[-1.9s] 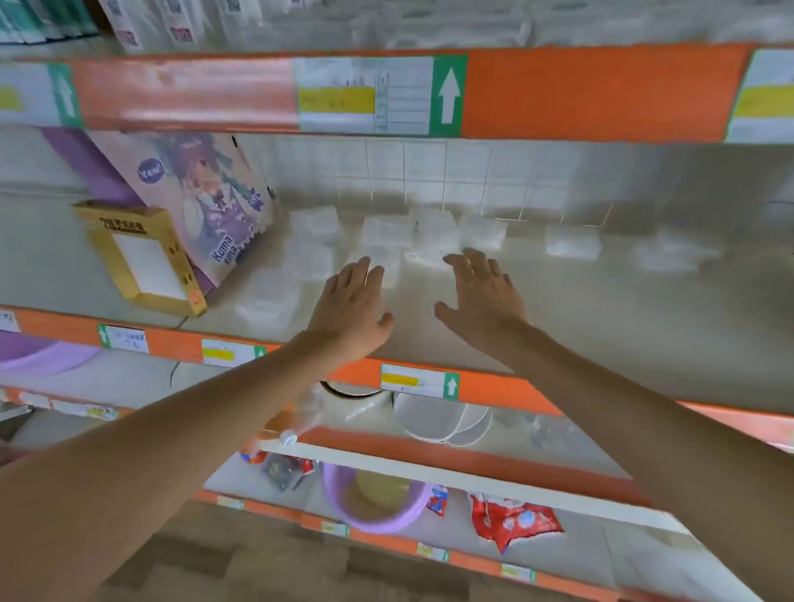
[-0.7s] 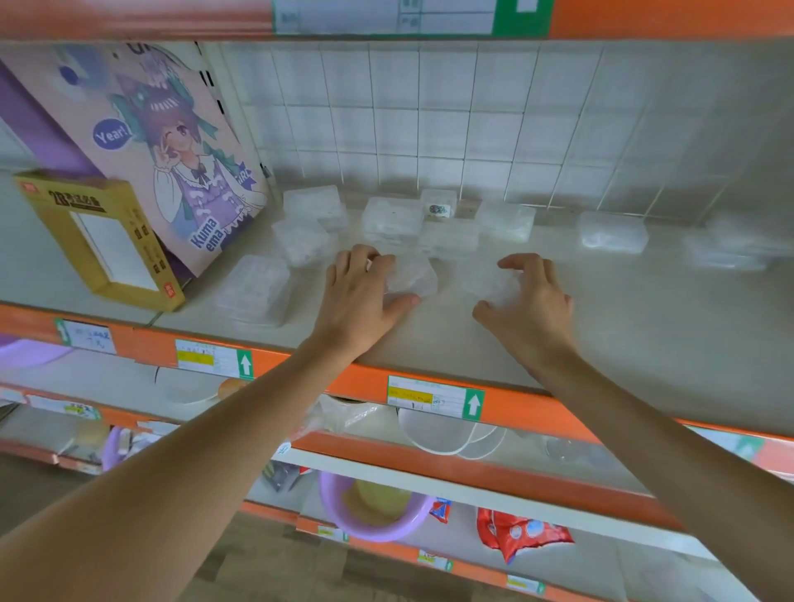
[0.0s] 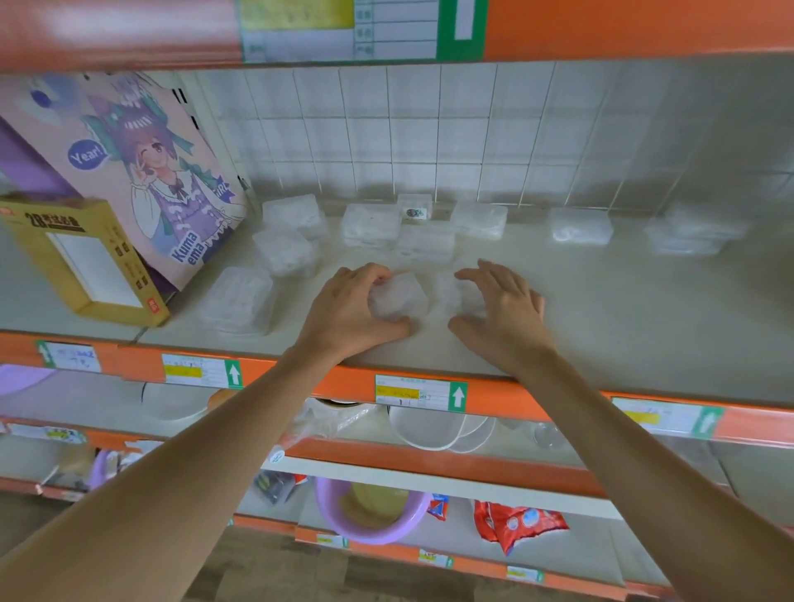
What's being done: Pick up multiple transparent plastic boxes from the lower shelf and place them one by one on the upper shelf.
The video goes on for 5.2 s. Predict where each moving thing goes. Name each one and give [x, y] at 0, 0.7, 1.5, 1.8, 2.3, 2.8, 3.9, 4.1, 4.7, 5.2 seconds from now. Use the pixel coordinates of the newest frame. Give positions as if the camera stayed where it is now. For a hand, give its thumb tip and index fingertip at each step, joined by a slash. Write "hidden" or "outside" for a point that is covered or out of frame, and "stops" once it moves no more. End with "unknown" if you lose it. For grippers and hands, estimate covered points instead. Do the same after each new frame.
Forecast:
transparent plastic floss box: [398, 298] [384, 307] [432, 291] hidden outside outside outside outside outside outside
transparent plastic floss box: [463, 295] [476, 310] outside hidden outside outside outside stops
left hand: [412, 325]/[391, 278] [397, 334]/[374, 281] [519, 415]/[443, 212] unknown
right hand: [455, 318]/[456, 273] [465, 332]/[486, 289] outside unknown

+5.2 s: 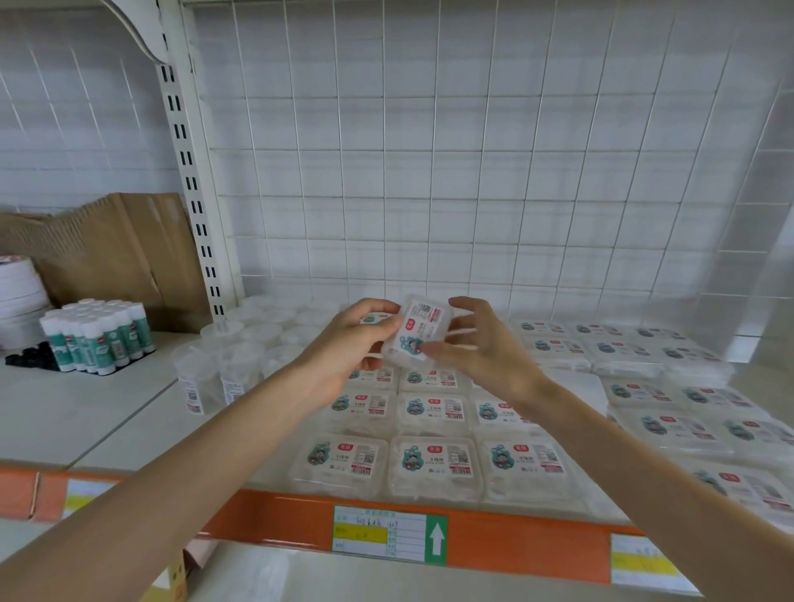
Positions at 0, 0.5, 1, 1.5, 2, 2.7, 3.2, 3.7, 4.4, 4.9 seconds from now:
transparent plastic floss box: [419, 333] [413, 360] [378, 358] [366, 362] stops
transparent plastic floss box: [578, 390] [578, 390] [578, 390] [578, 390] [578, 390] [557, 386] [554, 380] [474, 349] [447, 332] [434, 343]
left hand: [400, 320]/[405, 312] [392, 326]/[401, 319] [371, 411]/[375, 400] [371, 413]/[371, 404] [375, 414]/[372, 401] [533, 374]/[520, 351] [521, 360]/[507, 363] [445, 342]/[446, 338] [392, 310]/[403, 338] [411, 338]/[413, 322]
right hand: [422, 347]/[446, 301] [415, 381]/[413, 346] [383, 372]/[394, 349] [369, 374]/[383, 354] [416, 345]/[423, 337] [544, 377]/[551, 365] [553, 404]/[559, 345] [474, 376]/[486, 316] [474, 339]/[470, 319] [468, 377]/[454, 341]

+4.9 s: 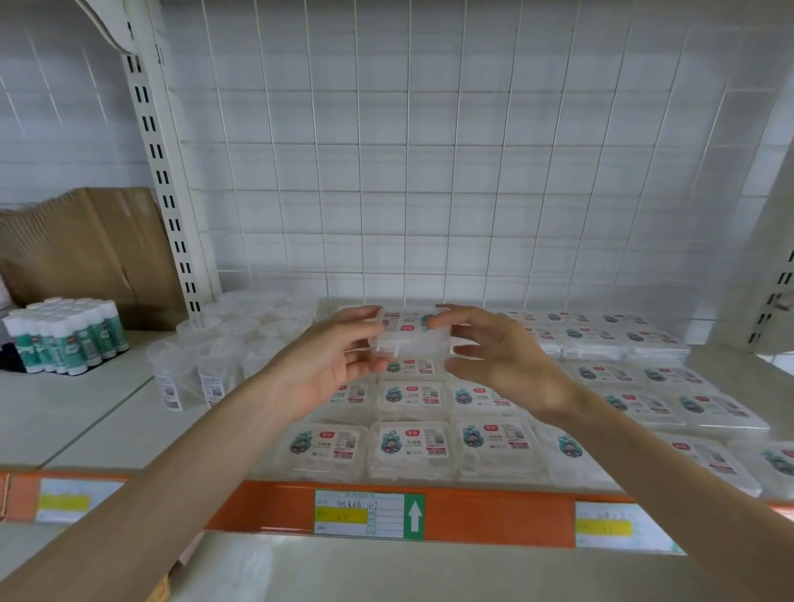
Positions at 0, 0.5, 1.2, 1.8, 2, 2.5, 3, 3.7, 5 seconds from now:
transparent plastic floss box: [411, 333] [414, 347] [410, 327] [418, 356] [415, 357] stops
left hand: [388, 327]/[390, 312] [391, 323]/[408, 305] [373, 316]/[393, 309] [374, 369]/[375, 344] [376, 379]/[376, 347] [383, 383]/[373, 344] [386, 404]/[372, 344] outside/[423, 570] outside/[247, 578]
right hand: [444, 363]/[429, 329] [421, 331]/[417, 310] [410, 344]/[419, 300] [414, 372]/[419, 343] [410, 371]/[417, 345] [410, 369]/[413, 343] [401, 399]/[415, 349] outside/[520, 573] outside/[312, 595]

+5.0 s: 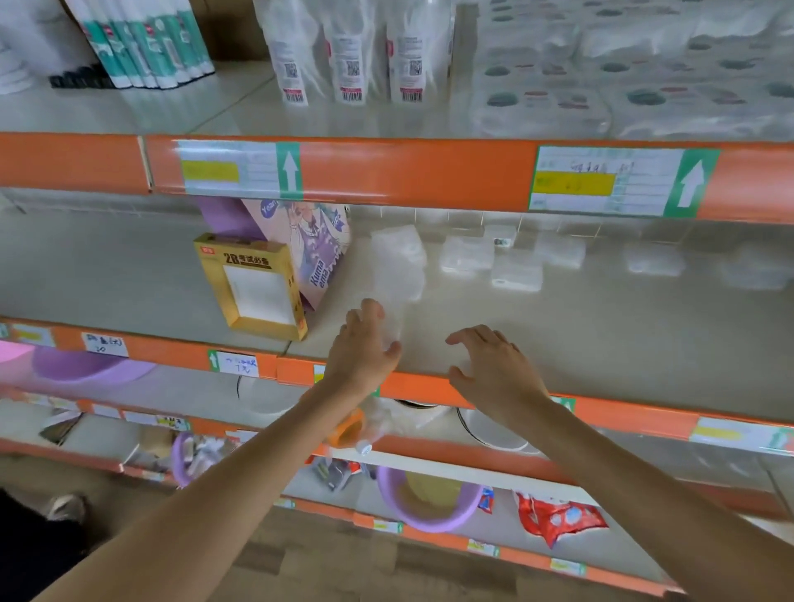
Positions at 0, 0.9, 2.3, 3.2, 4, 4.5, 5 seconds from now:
transparent plastic floss box: [386, 323] [414, 332] [582, 409] hidden outside outside outside
transparent plastic floss box: [387, 338] [461, 339] [665, 380] outside outside stops
left hand: [397, 343]/[380, 318] [408, 365]/[406, 313] [528, 412]/[528, 330] outside outside outside outside
right hand: [454, 363]/[447, 335] [475, 355]/[475, 333] [651, 405]/[668, 357] outside outside outside outside

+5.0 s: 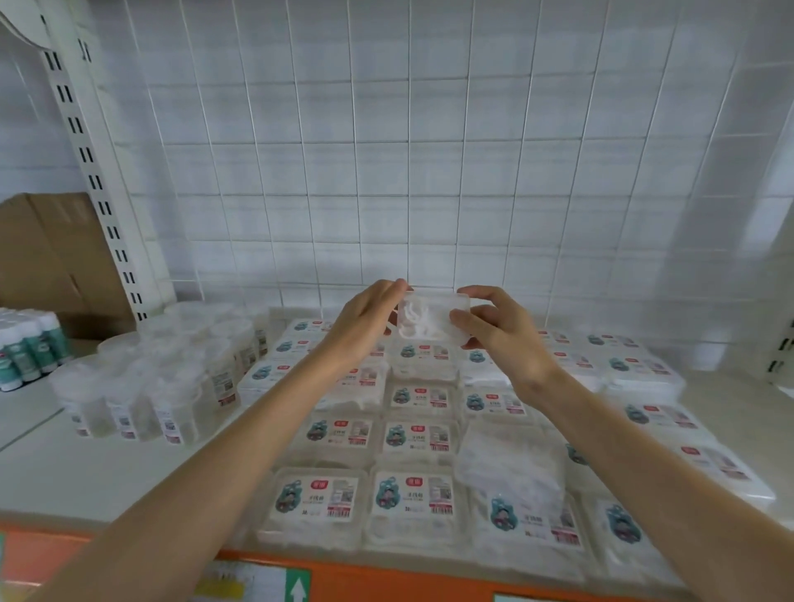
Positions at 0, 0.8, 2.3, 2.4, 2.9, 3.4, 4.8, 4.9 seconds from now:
transparent plastic floss box: [432, 317] [439, 318] [442, 308] [443, 307] [431, 353] [422, 384] stops
left hand: [400, 278]/[414, 290] [423, 331]/[422, 305] [426, 313]/[424, 296] [423, 316]/[423, 296] [403, 298]/[419, 314] [380, 337]/[379, 330] [451, 361]/[454, 357] [450, 368]/[454, 361]
right hand: [453, 313]/[457, 296] [483, 290]/[467, 326] [451, 325]/[463, 287] [451, 327]/[465, 288] [433, 379]/[436, 337] [424, 411]/[426, 370] [500, 521]/[480, 437] [496, 508]/[476, 432]

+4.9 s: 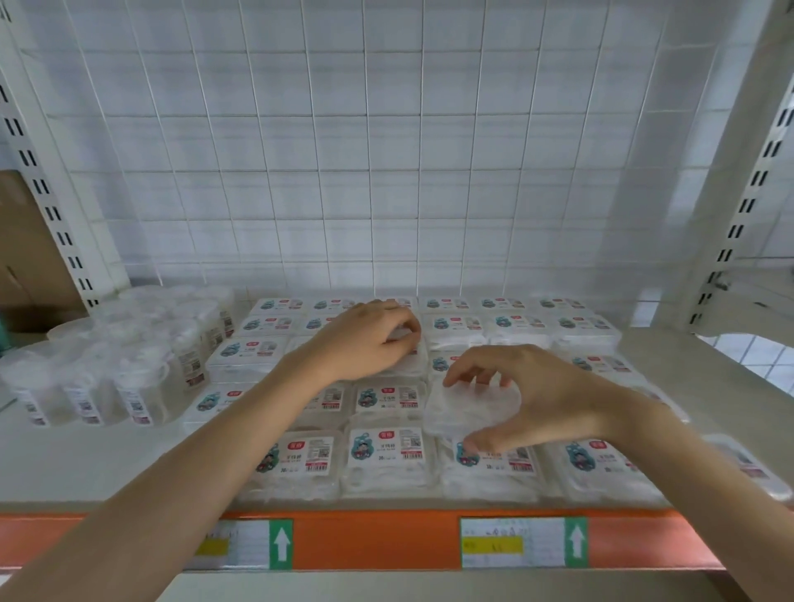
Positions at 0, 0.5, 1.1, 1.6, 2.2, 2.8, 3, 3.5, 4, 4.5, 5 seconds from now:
transparent plastic floss box: [473, 408] [450, 339] [412, 308] [415, 295] [410, 292] [431, 291] [430, 296] [420, 300] [428, 316] [461, 315] [465, 356]
left hand: [416, 333]/[419, 328] [406, 298]/[412, 308] [393, 287]/[398, 278] [355, 254]/[375, 281] [384, 280]/[387, 278] [413, 304]/[408, 283] [407, 310]/[411, 282] [394, 291]/[409, 281] [408, 295]/[409, 280] [416, 379]/[406, 309] [414, 375]/[413, 317]
right hand: [461, 448]/[441, 386] [441, 363]/[424, 316] [438, 284]/[438, 278] [440, 301]/[441, 276] [439, 298]/[444, 273] [437, 306]/[441, 274] [428, 316]/[439, 276] [418, 336]/[420, 287] [411, 336]/[424, 298] [440, 330]/[460, 299] [447, 376]/[472, 344]

